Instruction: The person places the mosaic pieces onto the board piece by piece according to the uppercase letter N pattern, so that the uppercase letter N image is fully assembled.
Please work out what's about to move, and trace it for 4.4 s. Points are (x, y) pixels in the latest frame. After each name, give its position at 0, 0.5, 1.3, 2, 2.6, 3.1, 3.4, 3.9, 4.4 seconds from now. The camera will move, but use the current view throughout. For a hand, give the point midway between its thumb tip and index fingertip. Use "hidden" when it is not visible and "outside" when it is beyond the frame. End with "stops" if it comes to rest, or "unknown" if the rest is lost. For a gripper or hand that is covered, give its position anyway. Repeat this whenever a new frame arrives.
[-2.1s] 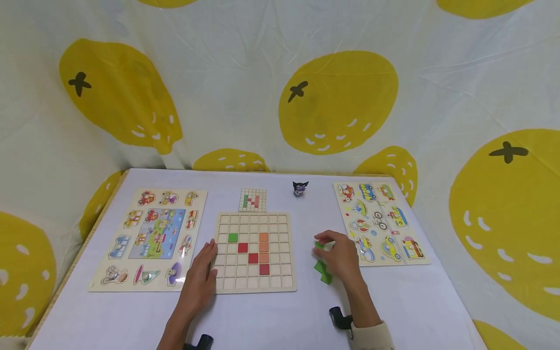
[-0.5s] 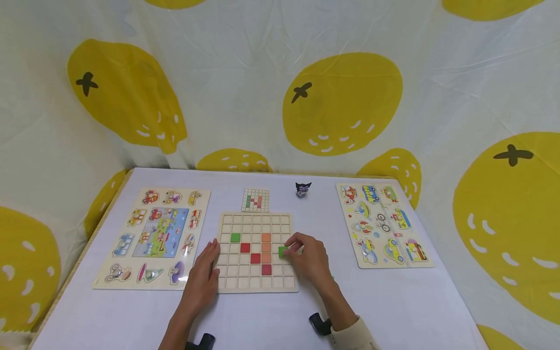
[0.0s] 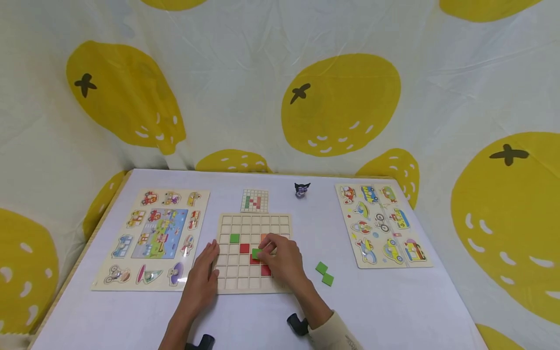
green square mosaic tile: (256, 254) (240, 250) (233, 248) stops
green square mosaic tile: (321, 267) (321, 267) (321, 267) (321, 267) (321, 267) (321, 267) (321, 267) (316, 266) (298, 263)
right hand: (263, 253) (247, 248) (240, 248) (256, 246) (299, 255) (327, 264) (329, 270) (321, 269) (304, 264)

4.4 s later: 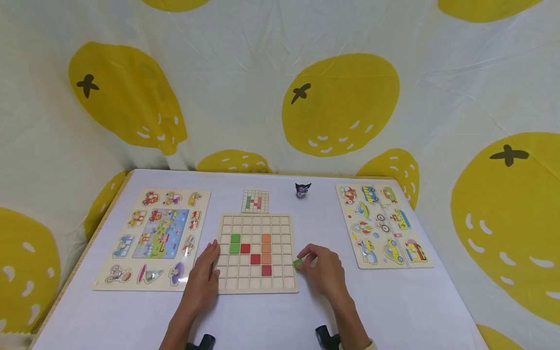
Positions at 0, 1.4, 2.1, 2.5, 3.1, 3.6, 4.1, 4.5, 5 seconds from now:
green square mosaic tile: (298, 262) (237, 259) stops
right hand: (304, 264) (244, 259) (239, 259) (249, 257) (281, 263) (310, 271) (330, 277) (332, 281) (326, 279)

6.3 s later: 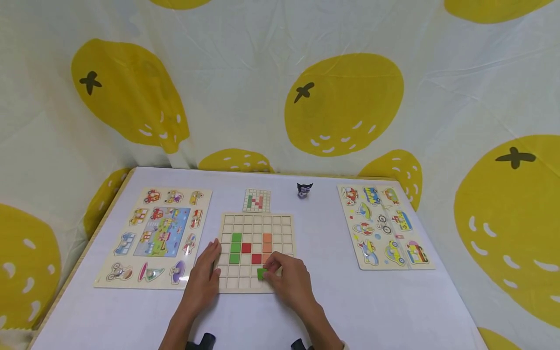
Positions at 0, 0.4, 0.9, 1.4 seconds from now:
green square mosaic tile: (263, 274) (246, 273) (235, 271) (232, 271)
right hand: (270, 274) (253, 273) (243, 270) (240, 269)

